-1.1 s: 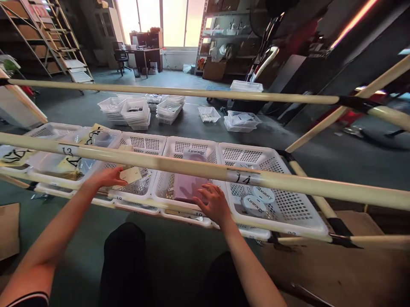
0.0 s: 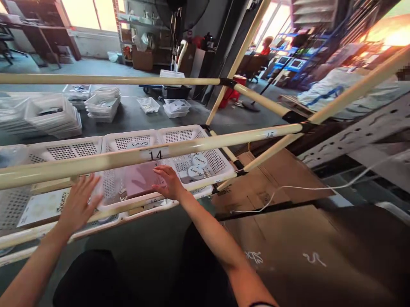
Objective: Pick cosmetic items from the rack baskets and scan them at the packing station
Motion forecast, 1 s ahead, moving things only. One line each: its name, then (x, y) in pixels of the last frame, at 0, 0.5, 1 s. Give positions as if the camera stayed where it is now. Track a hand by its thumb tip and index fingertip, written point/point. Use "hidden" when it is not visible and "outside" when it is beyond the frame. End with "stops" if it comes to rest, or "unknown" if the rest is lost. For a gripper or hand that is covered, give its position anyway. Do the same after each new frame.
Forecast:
left hand: (102, 188)/(103, 176) (123, 187)/(124, 179) (121, 185)/(118, 181)
right hand: (153, 188)/(155, 171) (197, 190)/(198, 174) (197, 191)/(198, 177)

